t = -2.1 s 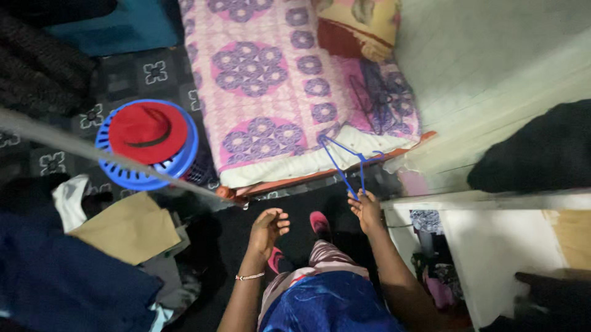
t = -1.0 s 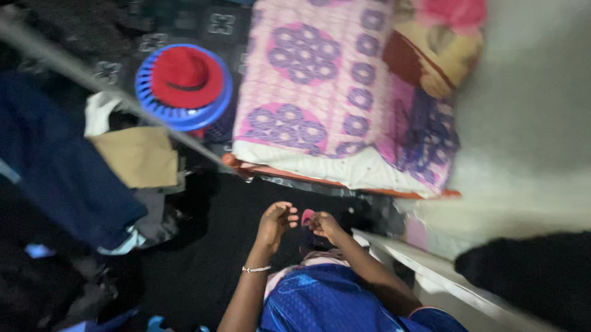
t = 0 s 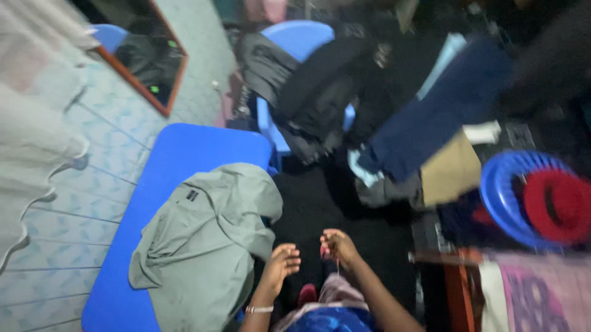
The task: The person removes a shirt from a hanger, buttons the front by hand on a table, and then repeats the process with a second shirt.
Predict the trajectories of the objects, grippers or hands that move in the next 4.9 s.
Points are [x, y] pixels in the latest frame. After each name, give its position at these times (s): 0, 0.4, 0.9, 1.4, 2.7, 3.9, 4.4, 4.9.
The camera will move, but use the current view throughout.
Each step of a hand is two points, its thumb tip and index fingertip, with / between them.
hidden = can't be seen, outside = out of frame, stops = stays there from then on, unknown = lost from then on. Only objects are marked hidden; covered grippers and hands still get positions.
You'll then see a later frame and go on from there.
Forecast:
light grey-green shirt: [208, 244] [208, 244] [208, 244] [208, 235] [320, 228] [355, 223] [336, 181] [310, 144]
left hand: [288, 249]/[293, 248] [246, 243]/[251, 240] [206, 217]/[207, 214] [151, 228]/[134, 225] [310, 214]/[306, 208] [355, 221]/[353, 203] [324, 187]/[322, 170] [311, 153]/[314, 146]
right hand: [328, 235]/[324, 232] [296, 206]/[293, 206] [250, 206]/[249, 205] [220, 209]/[214, 192] [341, 248]/[350, 230] [367, 223]/[354, 221] [343, 184]/[341, 175] [310, 150]/[314, 143]

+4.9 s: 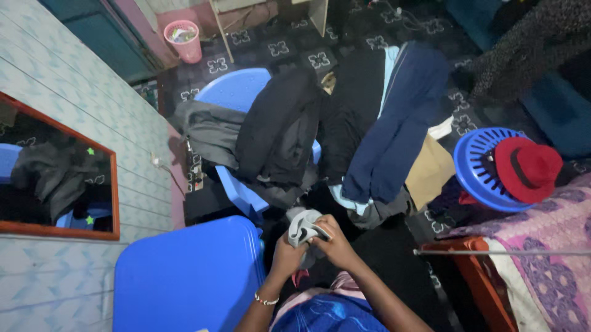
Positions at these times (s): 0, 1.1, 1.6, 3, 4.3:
light grey-green shirt: [305, 231] [288, 141] [274, 104] [276, 131] [276, 131]
left hand: [310, 241]/[309, 230] [273, 158]/[273, 156] [263, 163]/[259, 158] [322, 209]/[325, 199] outside
right hand: [310, 242]/[310, 230] [284, 141]/[282, 138] [280, 68]/[287, 59] [362, 198]/[361, 193] outside

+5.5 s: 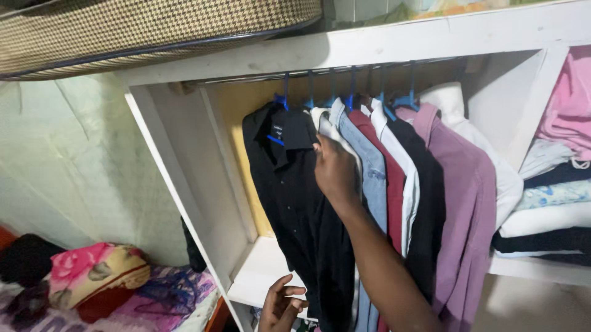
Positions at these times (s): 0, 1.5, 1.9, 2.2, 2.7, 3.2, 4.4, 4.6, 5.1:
black button-up shirt: [300, 212] outside hidden hidden outside outside outside outside outside
right hand: [316, 147]/[318, 135] outside outside unknown

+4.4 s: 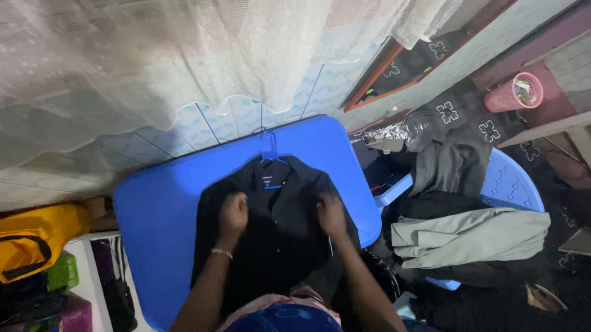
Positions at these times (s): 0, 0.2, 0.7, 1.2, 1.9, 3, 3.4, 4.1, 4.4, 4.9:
left hand: [243, 200]/[244, 196] [269, 223]/[266, 218] [278, 219]/[274, 216] [276, 224]/[275, 219] [270, 225]/[272, 221] [275, 255]/[273, 259] [277, 257]/[271, 262] [275, 257]/[270, 256] [275, 258]/[271, 257] [280, 262]/[278, 258]
right hand: [320, 205]/[323, 196] [298, 230]/[300, 213] [285, 230]/[286, 219] [277, 229]/[277, 229] [274, 232]/[275, 231] [275, 256]/[276, 253] [277, 260]/[279, 261] [277, 263]/[278, 264] [279, 265]/[280, 264] [277, 272]/[281, 271]

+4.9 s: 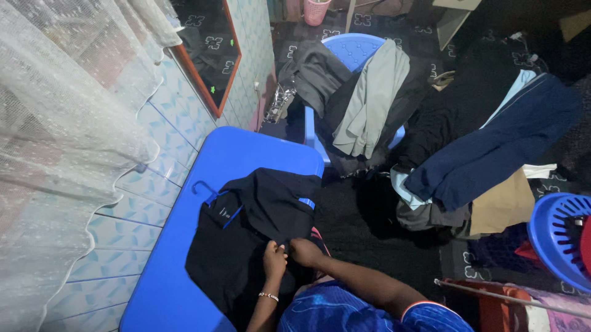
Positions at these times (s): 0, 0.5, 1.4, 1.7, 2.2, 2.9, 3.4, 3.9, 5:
black button-up shirt: [249, 238] [250, 236] [259, 236] [253, 232] [249, 229] [244, 227] stops
left hand: [284, 243]/[281, 243] [293, 255]/[289, 256] [254, 248]/[228, 242] [241, 234]/[215, 229] [235, 231]/[209, 223] [274, 233]/[269, 236] [277, 243]/[276, 243] [277, 244]/[276, 240] [273, 239]/[273, 238]
right hand: [289, 251]/[292, 248] [299, 249]/[291, 236] [288, 227]/[278, 208] [281, 211]/[268, 196] [278, 205]/[270, 194] [292, 246]/[283, 236] [279, 242]/[279, 241] [279, 246]/[283, 244] [287, 252]/[284, 245]

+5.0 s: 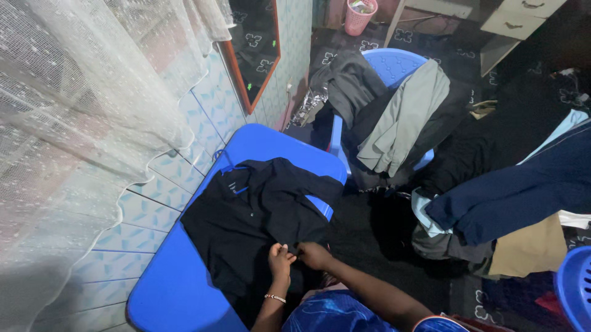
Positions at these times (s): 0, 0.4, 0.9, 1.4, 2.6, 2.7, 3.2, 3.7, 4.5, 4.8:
left hand: [286, 241]/[286, 240] [296, 255]/[294, 250] [288, 257]/[286, 260] [287, 257]/[284, 262] [307, 236]/[304, 234] [306, 233]/[303, 231] [290, 234]/[289, 233] [275, 238]/[273, 235] [285, 248]/[282, 249] [281, 250]/[280, 249]
right hand: [297, 256]/[295, 248] [289, 251]/[289, 246] [292, 264]/[291, 259] [287, 252]/[288, 247] [311, 236]/[312, 236] [310, 238]/[310, 235] [308, 239]/[309, 238] [292, 260]/[292, 256] [293, 257]/[296, 253] [292, 258]/[291, 242]

